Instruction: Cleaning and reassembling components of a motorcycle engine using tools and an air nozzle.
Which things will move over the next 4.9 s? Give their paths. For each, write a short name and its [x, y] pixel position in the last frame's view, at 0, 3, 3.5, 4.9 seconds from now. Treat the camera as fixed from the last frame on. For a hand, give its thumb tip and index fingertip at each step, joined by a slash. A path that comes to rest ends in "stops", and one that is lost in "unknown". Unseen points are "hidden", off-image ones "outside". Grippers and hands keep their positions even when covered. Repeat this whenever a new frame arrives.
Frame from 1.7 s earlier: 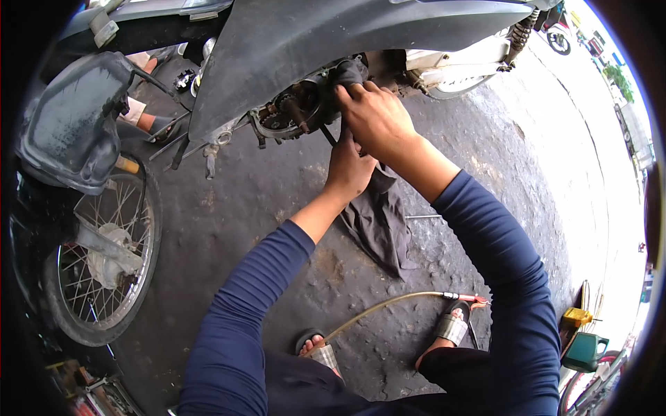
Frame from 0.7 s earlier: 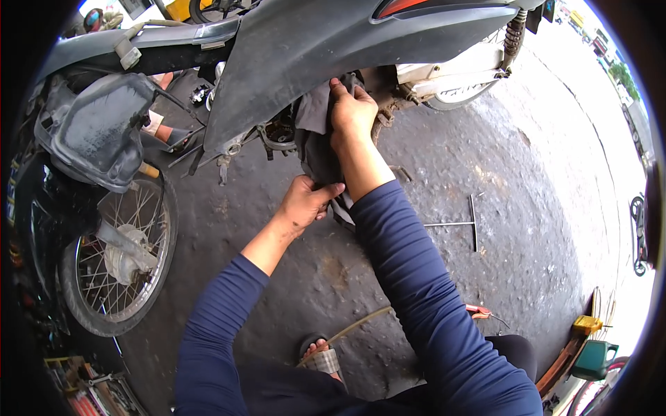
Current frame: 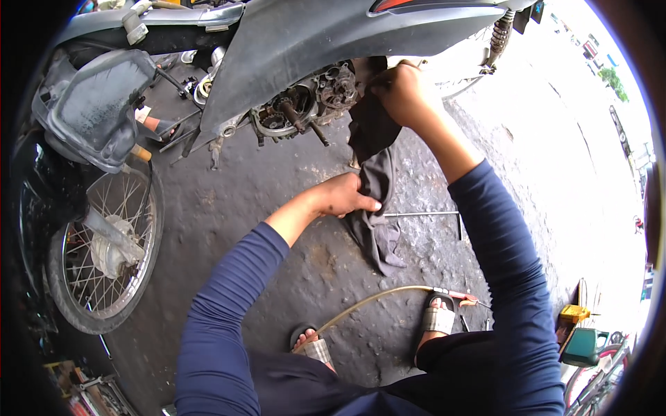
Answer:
dark grey rag: [375, 177] [299, 143] [358, 203] [464, 183]
left hand: [381, 200]/[368, 203] [321, 185]/[318, 185] [366, 182]/[368, 180] [384, 188]/[409, 185]
right hand: [378, 86]/[384, 79] [341, 86]/[326, 80] [392, 124]/[394, 114] [436, 220]/[429, 204]

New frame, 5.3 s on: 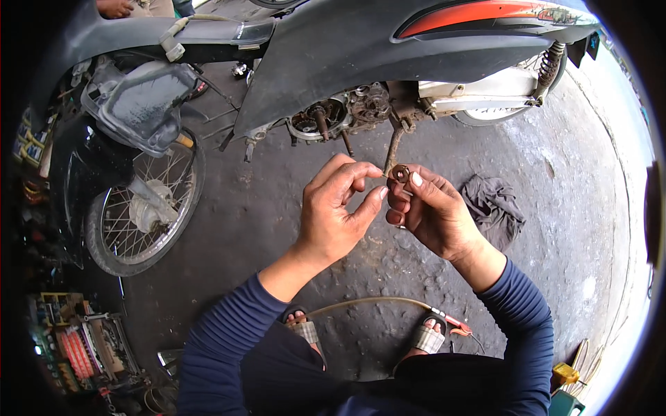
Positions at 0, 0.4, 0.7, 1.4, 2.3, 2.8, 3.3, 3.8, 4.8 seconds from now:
small round metal washer piece: [401, 174] [360, 160] [364, 159] [364, 88] stops
left hand: [385, 191]/[384, 177] [352, 159]/[354, 161] [353, 162]/[356, 167] [320, 146]/[326, 148] [317, 150]/[323, 150] [320, 148]/[327, 149] [323, 147]/[329, 148] [327, 148]/[333, 148] [337, 149]/[341, 150]
right hand: [417, 177]/[396, 175] [358, 176]/[363, 159] [360, 176]/[364, 161] [364, 96]/[370, 88] [363, 95]/[367, 86] [360, 110]/[360, 90] [369, 113]/[369, 90] [359, 114]/[358, 91] [358, 126]/[359, 94]

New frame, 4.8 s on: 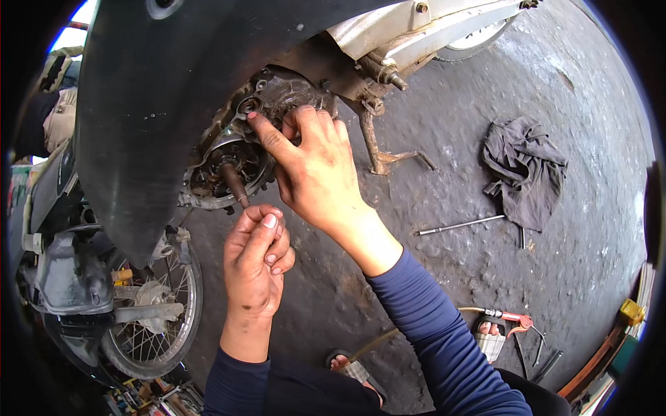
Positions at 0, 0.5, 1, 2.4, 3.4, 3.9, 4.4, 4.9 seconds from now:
T-handle socket wrench: [471, 223] [471, 223] [471, 223] [459, 231] [407, 211] [376, 181] [370, 178] [371, 176]
small silver bolt: hidden hidden [285, 227] [378, 236] [308, 168] [256, 118] hidden hidden
left hand: [270, 217]/[277, 213] [270, 215]/[277, 211] [279, 225]/[282, 206] [373, 238]/[375, 232] [323, 191]/[335, 175] [298, 142]/[304, 128] [292, 138]/[298, 124] [289, 130]/[295, 118]
right hand: [289, 158]/[257, 115] [290, 159]/[254, 115] [354, 177]/[369, 178] [493, 242]/[492, 232] [466, 273]/[455, 254] [415, 247]/[397, 240] [408, 242]/[389, 236] [409, 240]/[385, 234]

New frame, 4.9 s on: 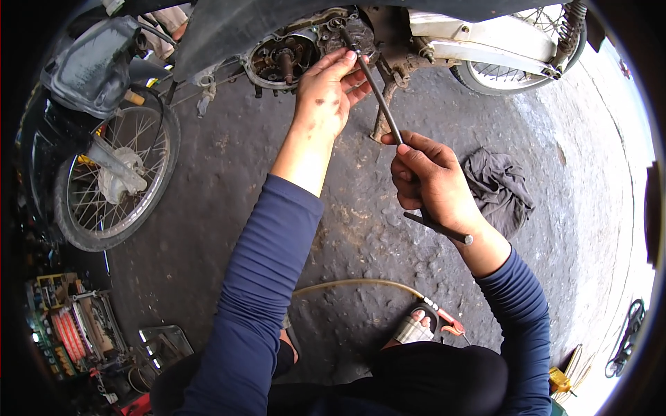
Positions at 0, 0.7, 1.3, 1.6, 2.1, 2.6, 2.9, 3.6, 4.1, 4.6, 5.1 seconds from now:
T-handle socket wrench: [385, 112] [374, 128] [376, 130] [372, 131] [385, 143] [391, 126] [401, 136] [398, 143] [398, 137] [392, 129] [385, 124]
left hand: [352, 52]/[356, 50] [354, 79]/[373, 85] [364, 75]/[375, 87] [357, 74]/[366, 88] [369, 75]/[380, 89] [408, 112]/[404, 158] [414, 124]/[395, 163] [431, 146]/[390, 176] [431, 132]/[396, 161] [426, 114]/[392, 144] [422, 100]/[389, 130]
right hand: [403, 148]/[384, 142] [385, 143]/[359, 146] [383, 151]/[367, 157] [381, 148]/[364, 155] [430, 274]/[421, 215] [444, 241]/[397, 232] [402, 255]/[427, 235] [403, 308]/[401, 317] [411, 319]/[410, 302] [397, 310]/[414, 306] [396, 311]/[405, 299]

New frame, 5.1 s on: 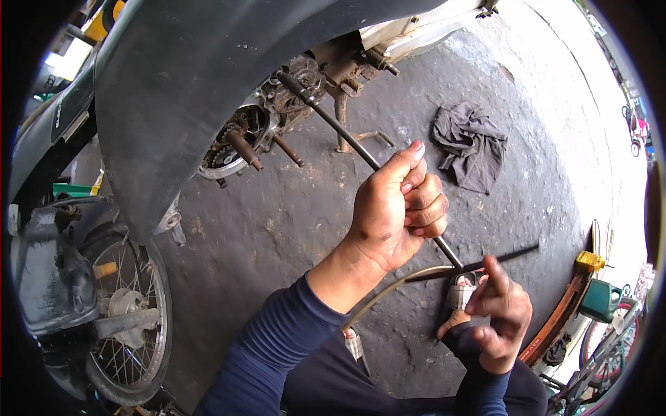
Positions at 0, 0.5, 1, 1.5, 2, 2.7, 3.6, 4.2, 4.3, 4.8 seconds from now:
T-handle socket wrench: [369, 159] [361, 157] [361, 151] [357, 151] [353, 151] [354, 150] [376, 178] stops
left hand: [415, 139]/[400, 189] [403, 136]/[384, 182] [402, 125]/[385, 173] [396, 124]/[381, 174] [390, 123]/[382, 174] [386, 125]/[383, 170] [508, 256]/[487, 262] [508, 237]/[488, 247] [509, 239]/[487, 249] [505, 237]/[485, 240]
right hand: [466, 325]/[467, 313] [430, 349]/[439, 341] [454, 301]/[472, 301] [435, 288]/[452, 251] [433, 237]/[436, 259] [436, 232]/[436, 263] [431, 241]/[428, 245] [427, 238]/[426, 234] [426, 237]/[425, 232] [426, 232]/[425, 219]

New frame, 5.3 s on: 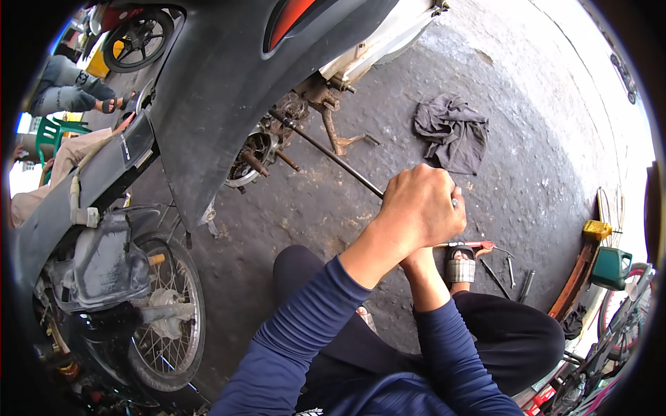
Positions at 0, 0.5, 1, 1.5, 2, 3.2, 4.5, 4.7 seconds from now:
T-handle socket wrench: [349, 168] [349, 164] [344, 164] [340, 164] [341, 166] hidden hidden outside
left hand: [453, 192]/[440, 201] [455, 185]/[440, 191] [447, 184]/[433, 190] [443, 187]/[428, 188] [441, 215]/[440, 214] unknown
right hand: [396, 202]/[397, 188] [398, 198]/[396, 178] [392, 197]/[391, 178] [396, 191]/[384, 181] [380, 227]/[381, 208] unknown

